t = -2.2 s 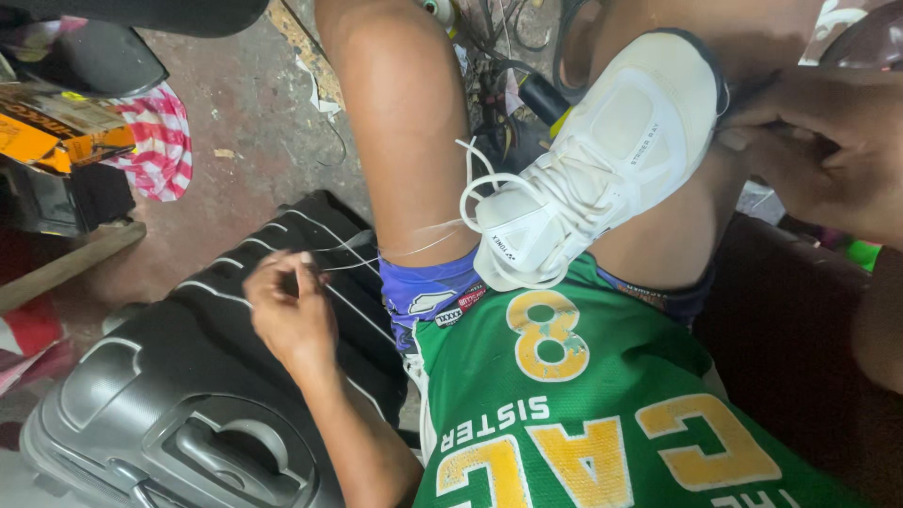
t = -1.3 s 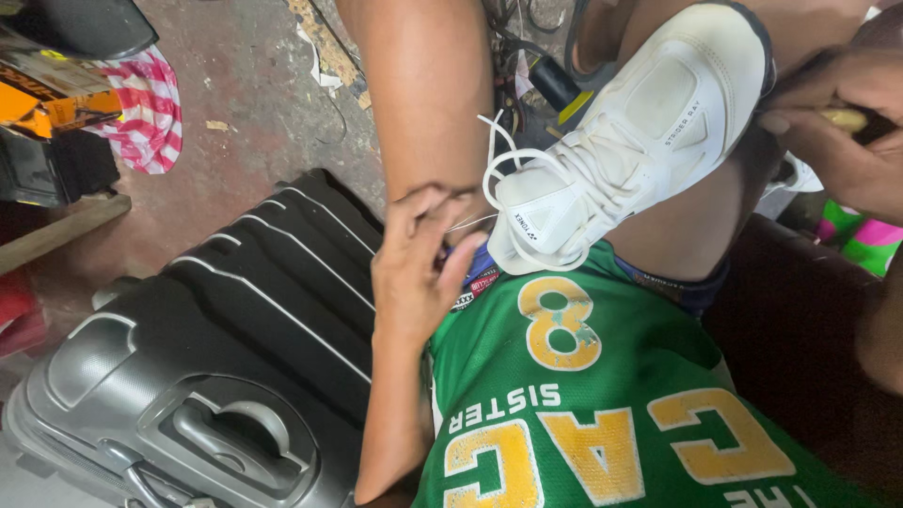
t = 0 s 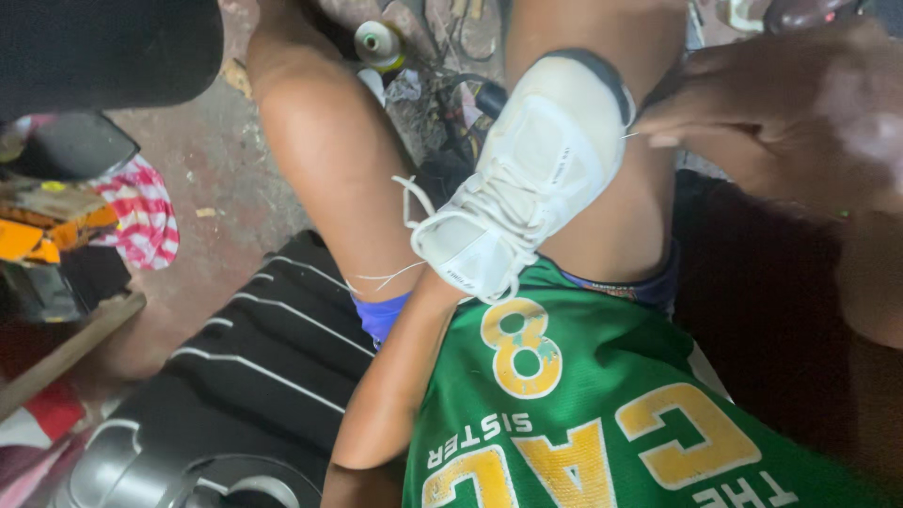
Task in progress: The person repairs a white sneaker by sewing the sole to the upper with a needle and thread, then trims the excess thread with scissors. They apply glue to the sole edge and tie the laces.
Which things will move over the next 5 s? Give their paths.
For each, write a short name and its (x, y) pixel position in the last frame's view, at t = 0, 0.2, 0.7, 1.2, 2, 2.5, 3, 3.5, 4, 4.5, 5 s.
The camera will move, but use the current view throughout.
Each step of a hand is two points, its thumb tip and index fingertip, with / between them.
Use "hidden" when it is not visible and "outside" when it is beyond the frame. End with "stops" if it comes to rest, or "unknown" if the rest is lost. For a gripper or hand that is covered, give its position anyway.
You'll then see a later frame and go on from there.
white sneaker with dark sole: (533, 176) (515, 186) (502, 183) (498, 192) (501, 178) (501, 128) (532, 138) (552, 142) (555, 139) (535, 147) (530, 147)
wooden-handled sewing awl: hidden hidden hidden hidden hidden hidden hidden (722, 115) (742, 101) (678, 177) (670, 178)
white sewing thread: (388, 278) (379, 279) (608, 88) (613, 124) (618, 130) (597, 87) (605, 109) (662, 138) (664, 126) (618, 129) (617, 150)
left hand: (523, 237)/(532, 218) (508, 231)/(517, 214) (496, 229)/(506, 214) (491, 246)/(501, 231) (365, 264)/(364, 235) (618, 150)/(624, 123) (564, 157)/(556, 121) (576, 159)/(588, 95) (575, 151)/(610, 110) (545, 169)/(573, 133) (544, 176)/(573, 147)
right hand: (655, 131)/(650, 124) (660, 149)/(641, 135) (655, 148)/(641, 131) (616, 149)/(657, 127) (662, 146)/(747, 126) (631, 176)/(675, 139) (618, 102)/(622, 85) (708, 149)/(698, 156) (714, 118)/(709, 117) (620, 198)/(624, 192) (610, 190)/(616, 180)

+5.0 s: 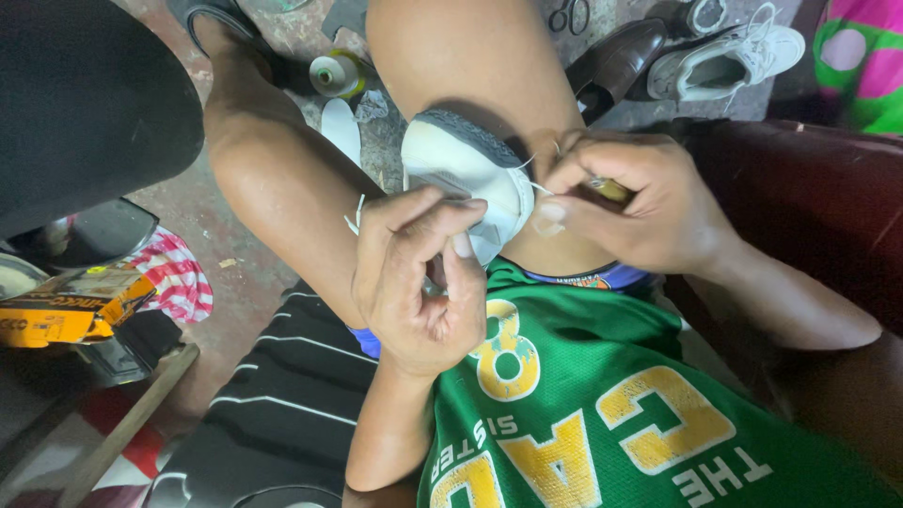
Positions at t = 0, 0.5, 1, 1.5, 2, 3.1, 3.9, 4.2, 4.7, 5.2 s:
white sneaker with dark sole: (466, 181) (448, 191) (468, 181) (437, 195) (427, 197) (469, 194) (435, 202) (440, 199) (433, 205) (427, 207)
wooden-handled sewing awl: (607, 186) (631, 170) (615, 168) (642, 207) hidden (648, 108) (571, 197) (579, 93) (620, 117) (596, 217)
white sewing thread: (533, 181) (567, 185) (527, 177) (547, 214) (551, 229) (563, 177) (572, 267) (546, 218) (558, 228) (554, 229)
left hand: (455, 233)/(466, 208) (558, 210)/(548, 199) (487, 247)/(466, 185) (567, 215)/(550, 133) (566, 242)/(512, 147) (517, 238)/(434, 154) (570, 262)/(531, 202) (587, 268)/(514, 194) (582, 248)/(528, 156) (583, 242)/(514, 142)
right hand: (548, 211)/(554, 198) (610, 199)/(594, 212) (549, 187)/(560, 177) (570, 217)/(586, 203) (533, 185)/(546, 173) (654, 132)/(629, 132) (526, 227)/(514, 203) (546, 118)/(549, 116) (621, 72)/(580, 84) (580, 253)/(563, 170)

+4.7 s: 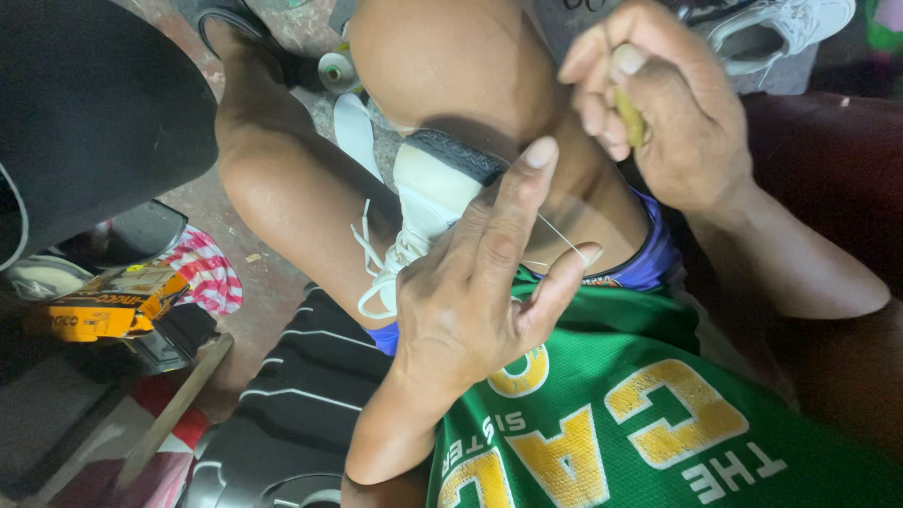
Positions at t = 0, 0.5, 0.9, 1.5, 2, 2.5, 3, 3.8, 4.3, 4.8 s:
white sneaker with dark sole: (435, 205) (430, 209) (423, 205) (431, 222) (465, 204) (494, 201) (485, 226) (464, 218) (468, 222) (466, 229)
wooden-handled sewing awl: (626, 110) (601, 216) (577, 202) (568, 189) (610, 161) (639, 115) (623, 163) (583, 170) (587, 134) (581, 147)
white sewing thread: (557, 233) (555, 232) (557, 217) (531, 205) (573, 170) (411, 320) (418, 363) (526, 170) (523, 168) (519, 166)
left hand: (586, 251)/(523, 161) (586, 245)/(507, 146) (563, 233)/(483, 145) (318, 361)/(312, 324) (450, 304)/(434, 284) (392, 333)/(401, 365) (398, 369)/(396, 366) (453, 299)/(456, 274) (453, 297)/(438, 264) (474, 296)/(440, 273)
right hand: (627, 61)/(583, 76) (586, 253)/(565, 169) (540, 268)/(507, 160) (499, 230)/(481, 151) (540, 196)/(533, 118) (563, 153)/(556, 90) (553, 194)/(537, 128) (538, 227)/(503, 79) (540, 178)/(511, 127) (537, 164)/(544, 153)

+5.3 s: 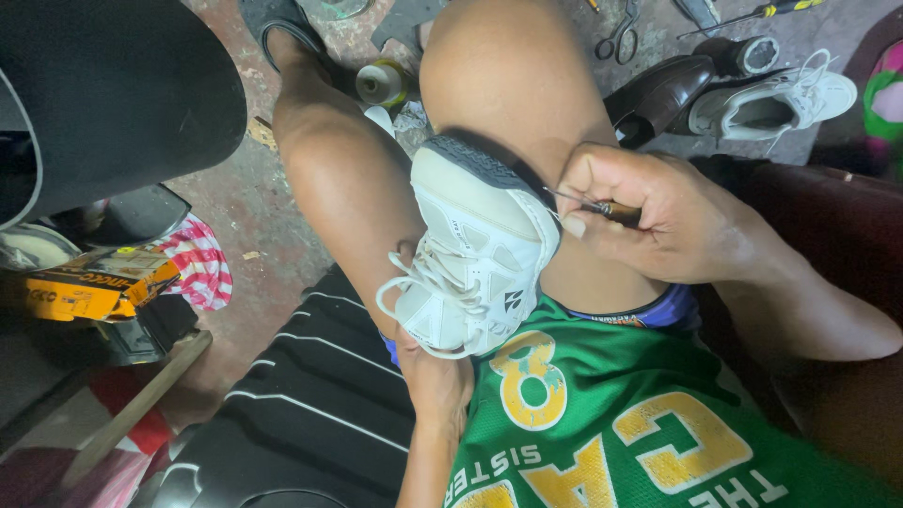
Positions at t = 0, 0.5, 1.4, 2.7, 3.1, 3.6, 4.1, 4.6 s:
white sneaker with dark sole: (477, 247) (477, 244) (482, 248) (391, 193) (381, 142) (364, 99) (414, 79) (411, 82)
wooden-handled sewing awl: (611, 210) (632, 158) hidden (791, 126) (694, 150) (575, 180) hidden hidden
large black metal scissors: (621, 35) (621, 35) (621, 35) (621, 35) (621, 35) (621, 35) (621, 35) outside
white sewing thread: (556, 214) (564, 178) hidden hidden (343, 355) (335, 310) (340, 279) (351, 271)
left hand: (449, 313)/(440, 288) (456, 317)/(445, 292) (490, 328)/(479, 309) (329, 243)/(354, 194) (316, 178)/(354, 138) (346, 157)/(361, 110) (370, 115)/(384, 132) (385, 151)/(397, 137)
right hand: (573, 227)/(576, 214) (607, 176)/(615, 174) (497, 226)/(519, 224) (840, 41)/(803, 77) (455, 218)/(437, 179) (589, 117)/(553, 121) (643, 53)/(633, 47) (621, 18)/(644, 1)

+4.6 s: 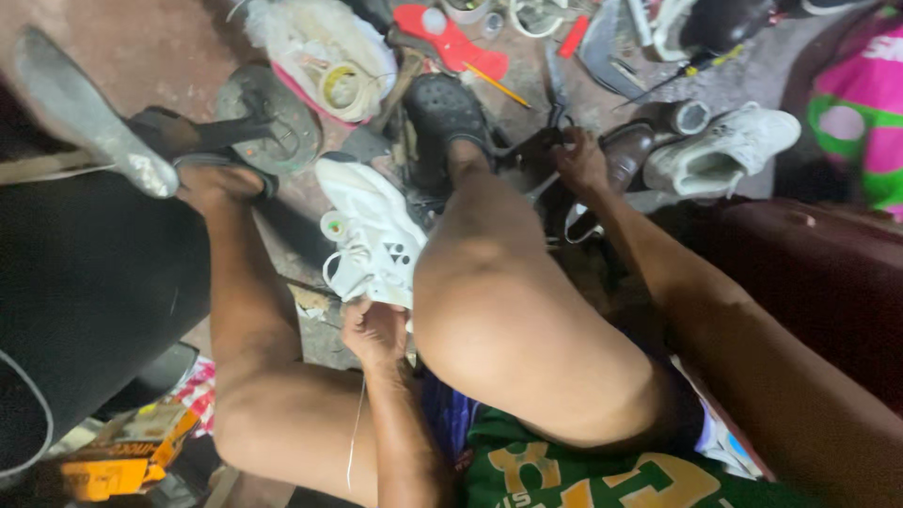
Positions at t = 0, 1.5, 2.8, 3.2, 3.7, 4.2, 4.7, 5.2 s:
white sneaker with dark sole: (374, 237) (432, 403) (415, 473) (403, 501) outside outside outside outside
large black metal scissors: (559, 110) (440, 334) (404, 343) (488, 358) (483, 381) (467, 375) (467, 356) (447, 329)
white sewing thread: (356, 430) (330, 383) (324, 446) (315, 474) outside hidden hidden hidden
left hand: (363, 305)/(371, 287) outside/(406, 469) (310, 500)/(312, 484) outside outside outside outside outside
right hand: (546, 135)/(563, 115) (431, 465)/(402, 411) (412, 458)/(424, 429) (504, 477)/(516, 442) (493, 480)/(509, 446) (490, 485)/(503, 450) outside/(450, 466) (456, 446)/(442, 411)

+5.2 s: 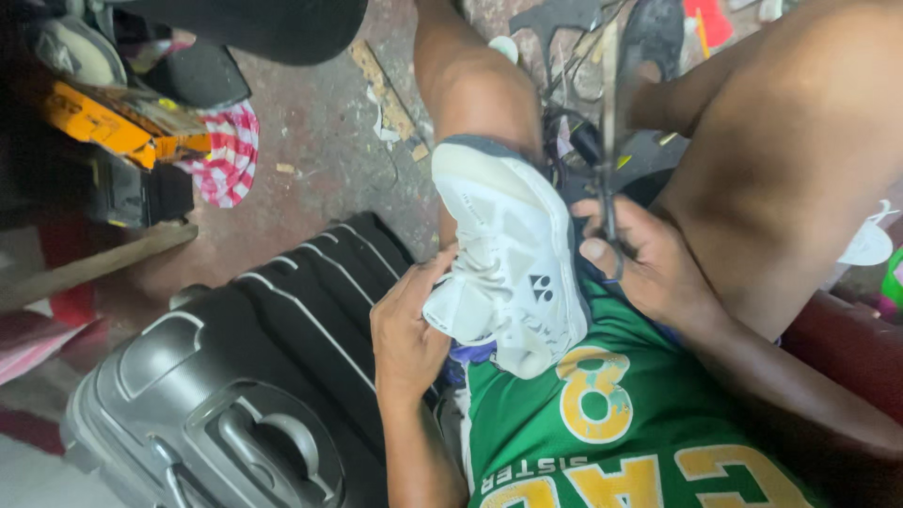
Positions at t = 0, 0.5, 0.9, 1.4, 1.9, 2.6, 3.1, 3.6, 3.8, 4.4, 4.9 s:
white sneaker with dark sole: (508, 257) (560, 228) (595, 194) (588, 195) (592, 175) (494, 209) (487, 186) (476, 174) (483, 172) (501, 162) (505, 162)
large black metal scissors: (608, 167) (593, 168) (689, 112) (676, 98) (680, 89) (577, 113) (595, 109) (594, 287) (557, 241) (558, 194) (558, 273)
white sewing thread: hidden hidden (457, 252) (407, 308) (415, 267) (425, 209) (472, 210) (465, 214) hidden hidden hidden
left hand: (460, 286)/(453, 242) (541, 234)/(529, 187) (408, 251)/(412, 241) (503, 209)/(485, 189) (514, 199)/(508, 196) (454, 265)/(458, 263) (496, 246)/(495, 238) (489, 239)/(486, 229) (507, 246)/(502, 231) (499, 241)/(496, 227) (494, 185)/(460, 114)
right hand: (585, 247)/(579, 217) (596, 238)/(605, 211) (634, 164)/(639, 159) (631, 140)/(623, 133) (631, 129)/(628, 123) (542, 116)/(540, 132) (561, 161)/(559, 153) (610, 357)/(678, 333) (549, 280)/(616, 296) (549, 206)/(574, 234) (551, 293)/(577, 325)

